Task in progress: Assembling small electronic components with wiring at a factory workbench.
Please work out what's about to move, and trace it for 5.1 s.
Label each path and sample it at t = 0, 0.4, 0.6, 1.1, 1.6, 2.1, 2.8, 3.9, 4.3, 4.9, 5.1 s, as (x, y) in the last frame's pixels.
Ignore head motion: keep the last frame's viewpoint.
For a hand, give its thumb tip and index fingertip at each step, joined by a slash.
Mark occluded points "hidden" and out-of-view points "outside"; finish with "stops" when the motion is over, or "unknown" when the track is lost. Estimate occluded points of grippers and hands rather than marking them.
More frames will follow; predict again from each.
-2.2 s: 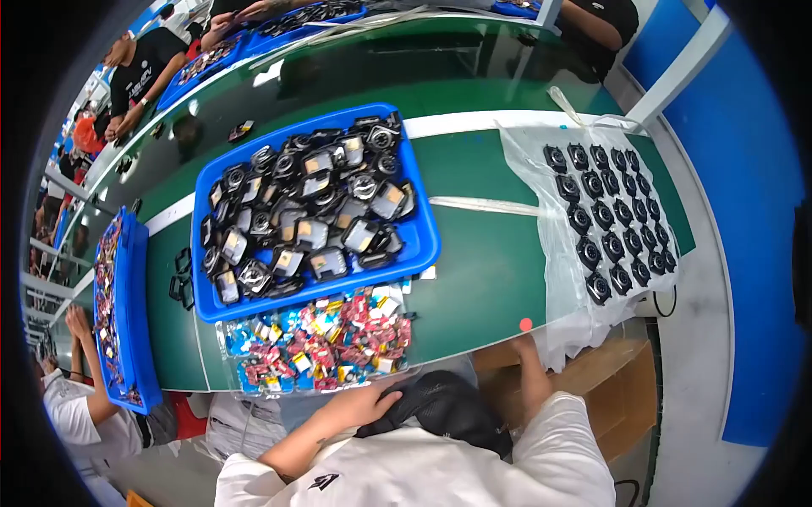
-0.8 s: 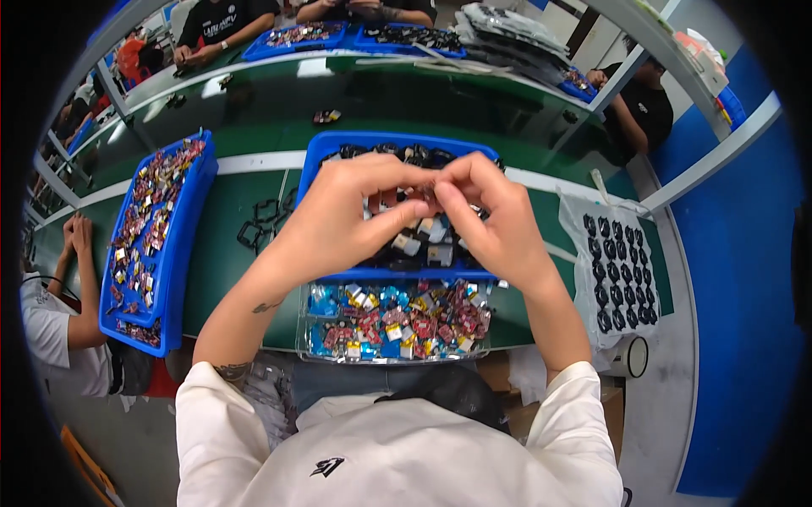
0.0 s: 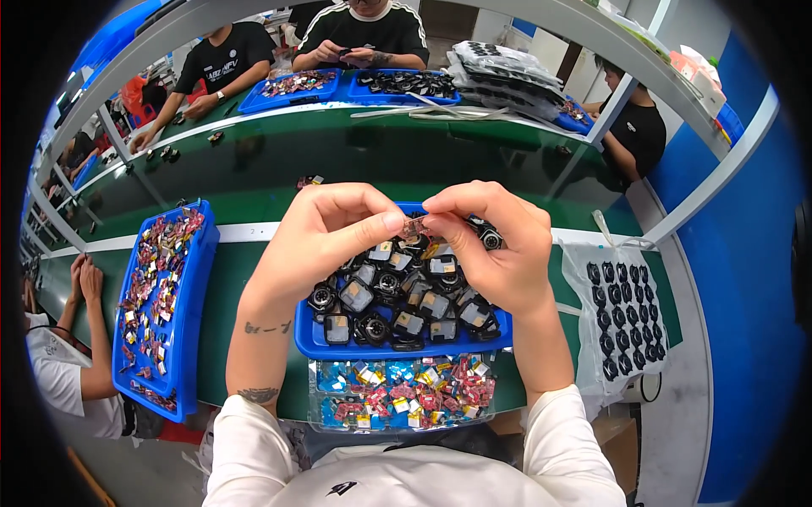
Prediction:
red circuit board with wired battery: (414, 228) (426, 214) (424, 210) (393, 221) (381, 228) (380, 225) (351, 198) (371, 206) (370, 207) (409, 193) (419, 199)
black square watch casing: hidden hidden hidden hidden hidden hidden (445, 242) (420, 200) (420, 205) (434, 198) (436, 200)
left hand: (399, 215)/(405, 218) (397, 223)/(399, 221) (395, 209)/(398, 187) (407, 229)/(395, 222) (411, 239)/(407, 226) (415, 239)/(411, 233) (388, 198)/(382, 197) (403, 194)/(407, 191) (401, 196)/(404, 191) (405, 202)/(399, 200) (412, 213)/(407, 212)
right hand: (432, 217)/(436, 204) (441, 205)/(449, 183) (441, 199)/(451, 177) (438, 215)/(434, 199) (438, 221)/(432, 223) (428, 237)/(428, 232) (453, 240)/(443, 217) (424, 201)/(419, 179) (419, 207)/(414, 184) (440, 185)/(439, 167) (435, 193)/(435, 178)

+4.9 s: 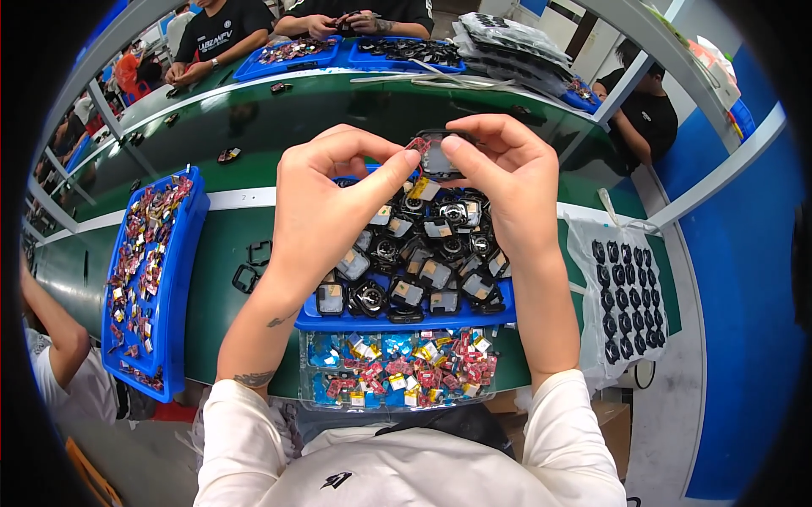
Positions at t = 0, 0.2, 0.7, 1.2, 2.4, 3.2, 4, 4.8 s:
red circuit board with wired battery: (414, 148) (423, 156) (427, 144) (364, 105) (384, 196) (384, 196) hidden hidden
black square watch casing: (440, 156) (442, 158) (442, 149) (376, 112) (389, 196) (389, 196) hidden hidden
red circuit board with wired battery: hidden hidden hidden hidden (385, 348) (443, 203) (394, 196) (351, 166)
left hand: (409, 156)/(402, 154) (417, 169)/(411, 168) (420, 153)/(414, 147) (366, 110)/(360, 119) (379, 341)/(376, 338) (426, 209)/(419, 198) (435, 208)/(431, 199) (391, 173)/(392, 175)
right hand: (449, 139)/(448, 121) (443, 149)/(442, 133) (444, 149)/(446, 127) (492, 125)/(492, 112) (462, 203)/(464, 197) (460, 218)/(466, 211) (473, 195)/(478, 191) (432, 232)/(427, 221)

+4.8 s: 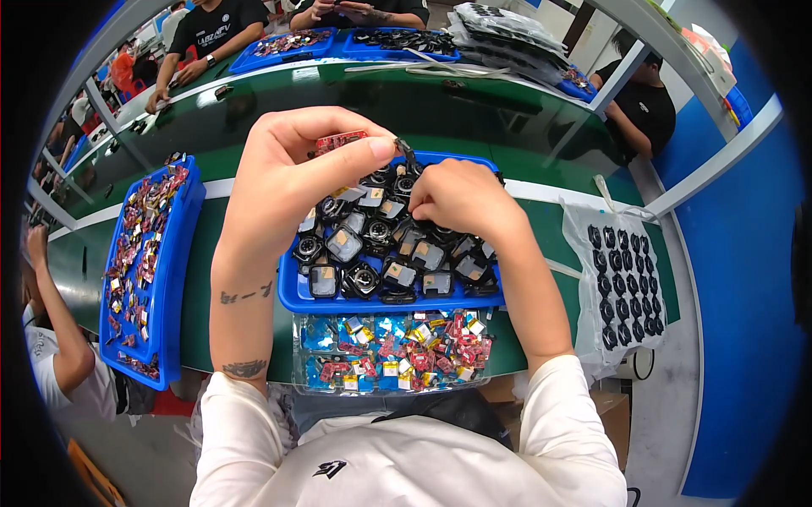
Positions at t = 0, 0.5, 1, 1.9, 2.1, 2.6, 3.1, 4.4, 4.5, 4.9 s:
red circuit board with wired battery: (340, 142) (348, 143) (358, 152) (413, 126) (424, 132) (420, 132) (410, 109) (357, 158) stops
black square watch casing: (425, 218) (433, 131) (414, 128) (430, 128) (441, 123) (438, 135) (423, 117) (361, 159) stops
left hand: (379, 147)/(381, 151) (395, 138)/(393, 139) (395, 138)/(393, 140) (402, 134)/(394, 129) (413, 145)/(403, 141) (415, 139)/(406, 137) (399, 115)/(391, 116) (197, 264)/(199, 266) (202, 260)/(201, 264) (365, 259)/(361, 249)
right hand: (426, 216)/(422, 204) (420, 138)/(409, 110) (419, 134)/(428, 107) (444, 112)/(442, 93) (446, 113)/(444, 93) (437, 135)/(441, 113) (468, 115)/(475, 96) (496, 126)/(495, 122) (499, 126)/(498, 120) (494, 128)/(499, 131)

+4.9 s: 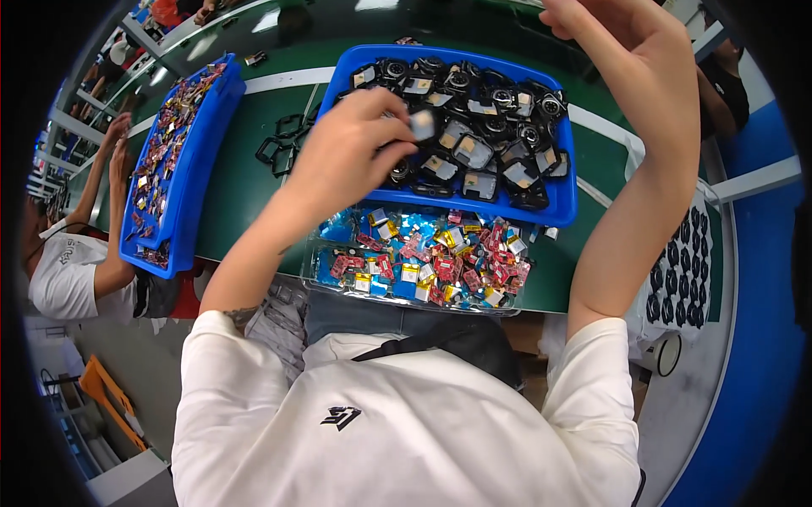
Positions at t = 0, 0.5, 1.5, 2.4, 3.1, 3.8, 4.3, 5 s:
black square watch casing: (421, 124) (439, 152) stops
red circuit board with wired battery: hidden (419, 248) (427, 196) (536, 31) outside (459, 8) outside outside
left hand: (401, 146)/(399, 135) (405, 258)/(409, 241) (436, 171)/(431, 171) (520, 52)/outside (459, 4)/outside (485, 13)/(486, 12) (498, 12)/(499, 9) outside/(472, 4)
right hand: (553, 1)/(560, 9) (533, 15)/(544, 23) (449, 158)/(438, 140) (561, 19)/outside (569, 5)/outside outside outside/(543, 16) (503, 93)/(490, 70)

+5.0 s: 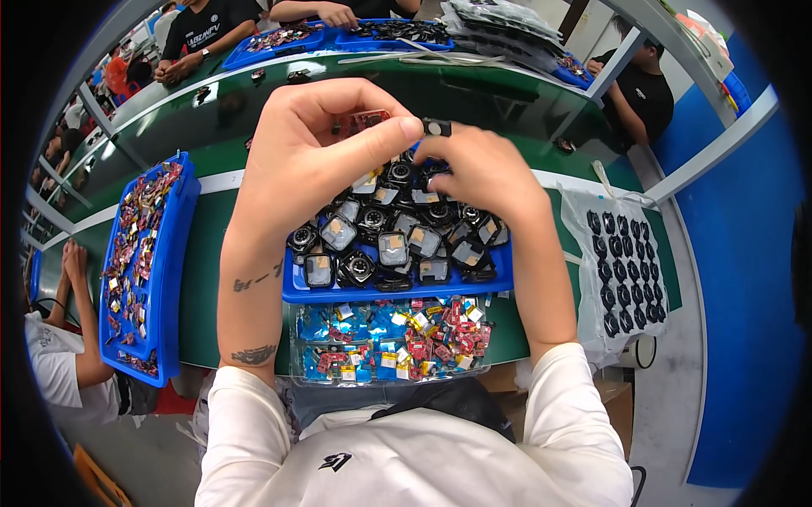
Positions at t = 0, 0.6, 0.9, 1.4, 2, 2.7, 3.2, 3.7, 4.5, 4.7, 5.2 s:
black square watch casing: (392, 248) (373, 208) (415, 124) (415, 120) (428, 118) (431, 105) (433, 97) (344, 132) (334, 142) stops
red circuit board with wired battery: (362, 122) (321, 101) (364, 130) (359, 123) (403, 112) (422, 98) (427, 98) (340, 130) (329, 141) stops
left hand: (416, 127)/(414, 127) (369, 97)/(369, 107) (399, 126)/(390, 134) (391, 117)/(382, 124) (395, 106)/(392, 104) (405, 104)/(397, 90) (413, 105)/(405, 95) (338, 124)/(319, 128) (550, 250)/(602, 141) (550, 201)/(572, 93) (355, 181)/(391, 163)
right hand: (441, 180)/(427, 160) (393, 197)/(389, 187) (420, 126)/(408, 103) (412, 128)/(404, 102) (432, 103)/(429, 82) (435, 103)/(433, 80) (439, 96)/(440, 84) (476, 89)/(474, 81) (468, 109)/(498, 133) (602, 127)/(607, 162) (604, 73)/(591, 91)

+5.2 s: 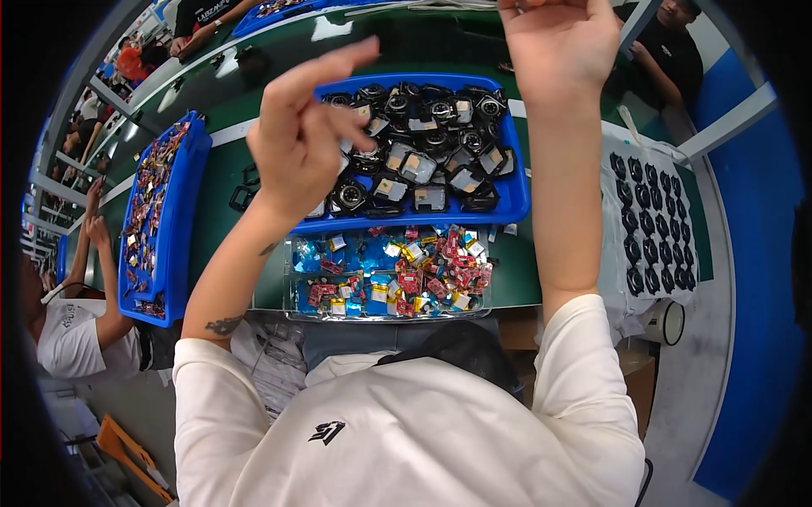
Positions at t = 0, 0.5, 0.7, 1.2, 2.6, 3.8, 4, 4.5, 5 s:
red circuit board with wired battery: hidden hidden (415, 256) (401, 44) (342, 62) (290, 50) (283, 52) (306, 45) (339, 51)
black square watch casing: hidden hidden hidden hidden hidden hidden hidden (413, 77) (395, 38)
left hand: (322, 100)/(350, 76) (414, 275)/(408, 265) (415, 260)/(413, 253) (371, 53)/(384, 40) (376, 61)/(372, 58) (335, 30)/(335, 38) (326, 28)/(331, 35) (350, 33)/(351, 37) (374, 46)/(377, 48)
right hand: outside outside outside (413, 61)/(427, 35) (399, 24)/(411, 29) (440, 65)/(439, 52) (446, 107)/(443, 94) (423, 80)/(426, 73) (399, 32)/(394, 19)

